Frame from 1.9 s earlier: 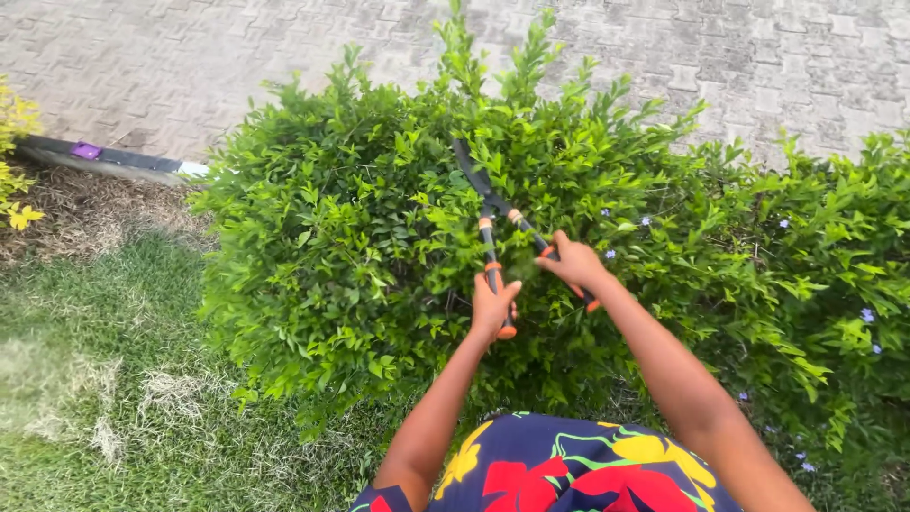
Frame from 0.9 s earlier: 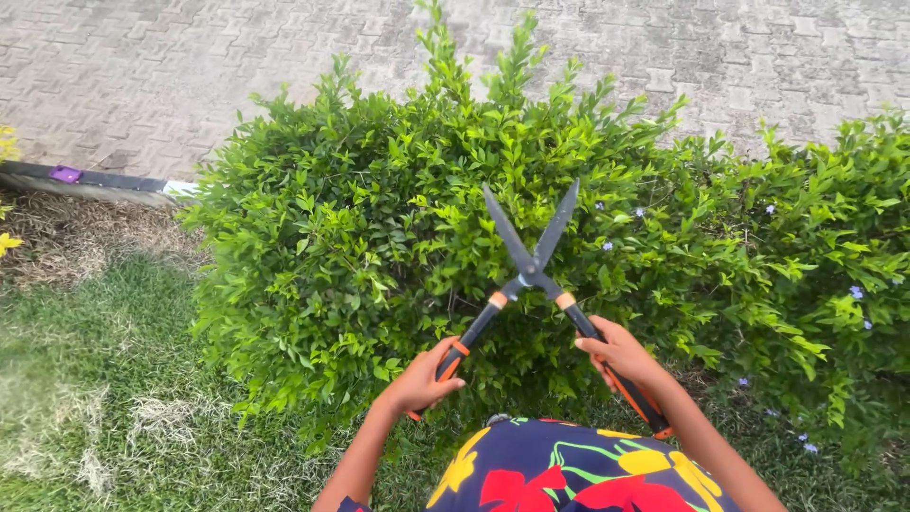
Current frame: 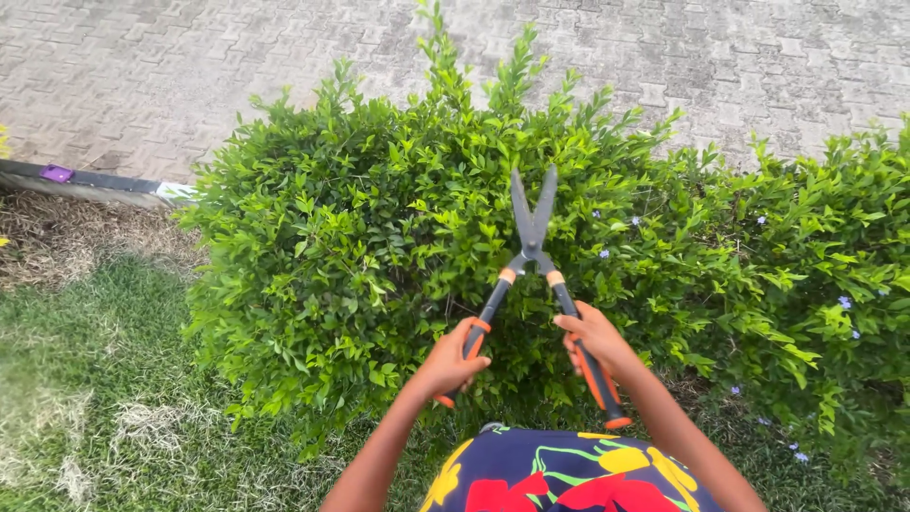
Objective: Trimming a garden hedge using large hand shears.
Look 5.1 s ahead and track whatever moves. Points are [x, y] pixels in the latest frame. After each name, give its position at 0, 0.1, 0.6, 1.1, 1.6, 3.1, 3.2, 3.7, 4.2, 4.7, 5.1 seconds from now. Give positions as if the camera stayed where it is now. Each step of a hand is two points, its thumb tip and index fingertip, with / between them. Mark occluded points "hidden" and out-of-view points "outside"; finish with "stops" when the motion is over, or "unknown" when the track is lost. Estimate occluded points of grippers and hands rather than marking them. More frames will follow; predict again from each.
black and orange hedge shears: [532, 250] [537, 250] [552, 223] [575, 277] [611, 321] [666, 321] [661, 323] [639, 290] [614, 317] [586, 276] [586, 303]
left hand: [488, 361]/[482, 325] [485, 356]/[483, 320] [523, 331]/[517, 300] [495, 373]/[503, 334] [502, 386]/[523, 348] [593, 418]/[597, 377] [576, 413]/[584, 374] [585, 389]/[583, 354] [513, 401]/[523, 358] [553, 384]/[541, 344] [515, 404]/[518, 362]
right hand: [555, 319]/[565, 320] [561, 317]/[569, 319] [553, 287]/[559, 287] [599, 356]/[602, 355] [625, 407]/[633, 414] [640, 393]/[644, 395] [649, 400]/[656, 406] [624, 357]/[628, 364] [644, 407]/[654, 413] [584, 350]/[590, 354] [610, 382]/[616, 383]

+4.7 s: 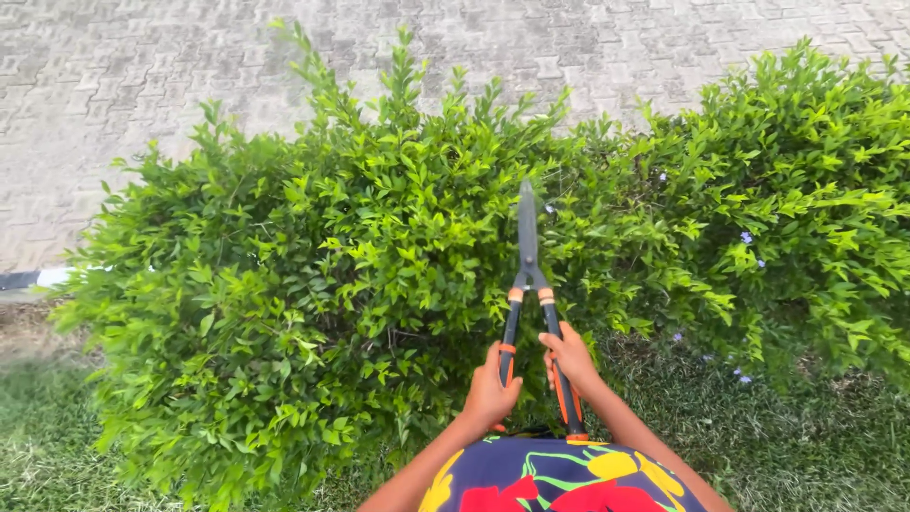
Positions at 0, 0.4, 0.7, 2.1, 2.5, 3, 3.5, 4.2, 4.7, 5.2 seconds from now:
black and orange hedge shears: [529, 266] [533, 293] [536, 336] [535, 373] [517, 322] [483, 417] [477, 459] [469, 409] [459, 417] [473, 435]
left hand: [518, 378]/[499, 342] [486, 410]/[480, 367] [462, 464]/[462, 405] [485, 499]/[479, 446] [511, 439]/[487, 398] outside/[410, 489] outside outside/[411, 479] outside/[433, 494] outside/[410, 503]
right hand: [541, 339]/[547, 341] [570, 365]/[576, 364] [595, 409]/[601, 404] [586, 432]/[591, 428] [528, 389]/[534, 390] [535, 479]/[539, 473] [533, 508]/[537, 498] [509, 473]/[513, 470] [485, 489]/[489, 486] [522, 495]/[528, 489]

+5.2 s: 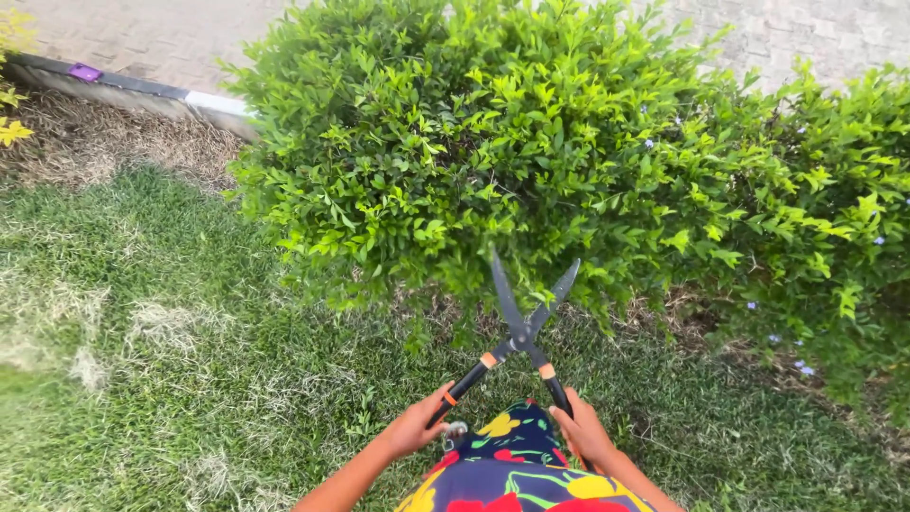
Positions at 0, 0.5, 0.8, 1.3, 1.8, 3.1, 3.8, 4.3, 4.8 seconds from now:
black and orange hedge shears: [522, 340] [510, 332] [522, 341] [514, 323] [518, 329] [502, 295] [491, 238] [483, 233] [493, 207]
left hand: [450, 427]/[450, 376] [490, 432]/[473, 391] [490, 446]/[476, 400] [502, 425]/[482, 386] [503, 432]/[481, 388] [450, 397]/[441, 352] [470, 338]/[452, 298] [427, 329]/[420, 283] [426, 302]/[425, 253]
right hand: [552, 407]/[560, 405] [515, 395]/[520, 398] [532, 409]/[537, 408] [523, 383]/[529, 386] [524, 388]/[528, 386] [539, 354]/[545, 353] [494, 298]/[500, 299] [505, 302]/[513, 303] [519, 275]/[526, 278]

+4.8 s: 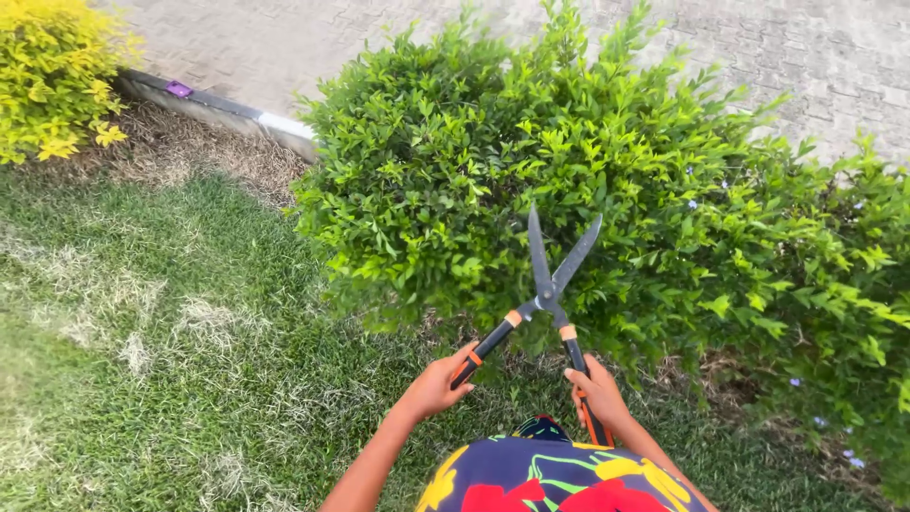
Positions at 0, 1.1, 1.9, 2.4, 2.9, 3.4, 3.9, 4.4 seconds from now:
black and orange hedge shears: [547, 299] [514, 219] [504, 234] [502, 220] [530, 238] [520, 244] [519, 226] [511, 223]
left hand: [470, 391]/[475, 339] [482, 328]/[466, 282] [482, 344]/[470, 300] [485, 334]/[466, 294] [493, 341]/[481, 295] [498, 329]/[479, 296] [501, 312]/[483, 289] [491, 303]/[478, 286]
right hand: [568, 372]/[575, 375] [560, 273]/[570, 274] [540, 291]/[546, 292] [540, 276]/[544, 275] [575, 294]/[582, 294] [563, 301]/[565, 284] [499, 167]/[505, 169] [488, 163]/[484, 159]

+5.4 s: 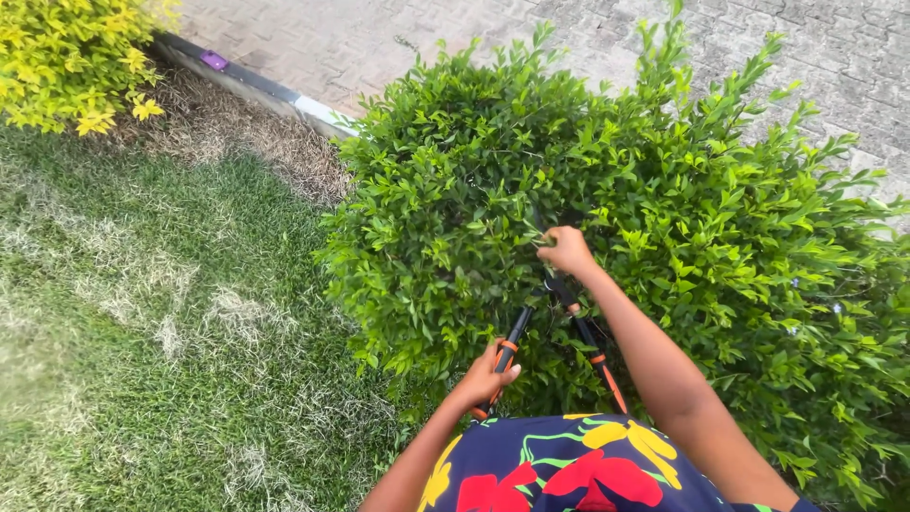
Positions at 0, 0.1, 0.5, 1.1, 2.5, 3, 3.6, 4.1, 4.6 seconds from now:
black and orange hedge shears: [552, 283] [552, 284] [551, 282] [557, 286] [554, 286] [542, 287] [537, 290] [533, 288] [515, 289]
leafy twig clipping: [539, 235] [541, 235] [584, 222] [806, 355] hidden hidden hidden hidden hidden
small bunch of green leaf clippings: hidden hidden hidden hidden hidden hidden [795, 280] [856, 343] [853, 331]
left hand: [519, 369]/[506, 341] [520, 370]/[507, 341] [520, 368]/[510, 341] [518, 371]/[511, 352] [518, 374]/[503, 343] [504, 375]/[486, 341] [498, 379]/[482, 344] [496, 381]/[479, 346] [478, 383]/[463, 349]
right hand: [541, 253]/[543, 244] [543, 255]/[543, 244] [590, 241]/[585, 230] [809, 381]/[809, 362] [782, 312]/[783, 307] [768, 281]/[779, 284] [807, 288]/[809, 283] [888, 347]/[880, 341] [862, 344]/[860, 337]

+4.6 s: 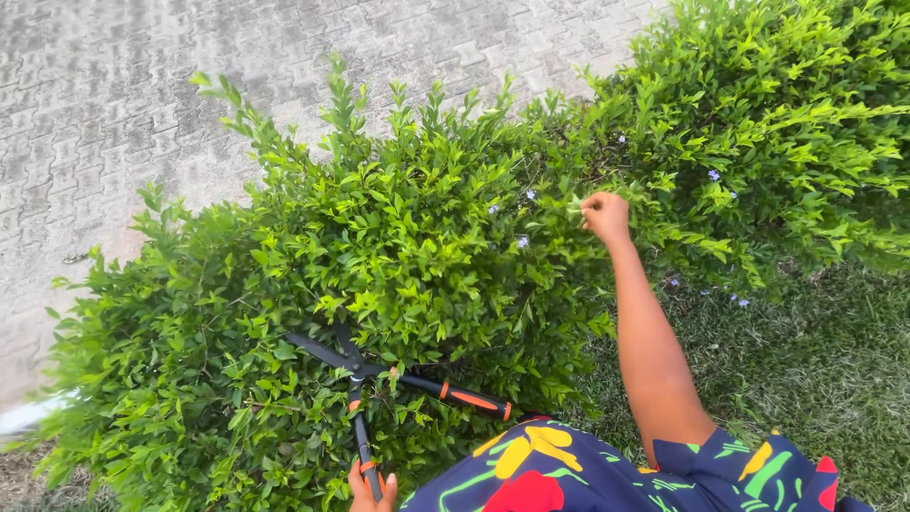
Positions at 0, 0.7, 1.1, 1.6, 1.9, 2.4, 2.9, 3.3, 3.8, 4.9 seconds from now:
black and orange hedge shears: [360, 368] [360, 367] [350, 359] [359, 355] [360, 361] [356, 363] [349, 366] [346, 364] [353, 356] [438, 318]
small bunch of green leaf clippings: [576, 208] [613, 225] [711, 300] hidden hidden hidden hidden hidden hidden hidden
small green leaf sprig: hidden hidden hidden hidden hidden [522, 290] [591, 321] hidden hidden hidden
left hand: [392, 476]/[359, 459] [392, 476]/[357, 457] [383, 464]/[349, 449] [390, 454]/[358, 439] [395, 460]/[364, 444] [391, 464]/[358, 446] [384, 466]/[356, 449] [381, 464]/[352, 447] [383, 453]/[356, 438] [402, 447]/[385, 398]
right hand: [586, 212]/[582, 208] [625, 218]/[626, 212] [721, 299]/[723, 293] [630, 303]/[631, 295] [521, 306]/[512, 292] [528, 295]/[524, 292] [601, 323]/[602, 326] [574, 346]/[574, 326] [419, 379]/[408, 358] [483, 349]/[492, 345]

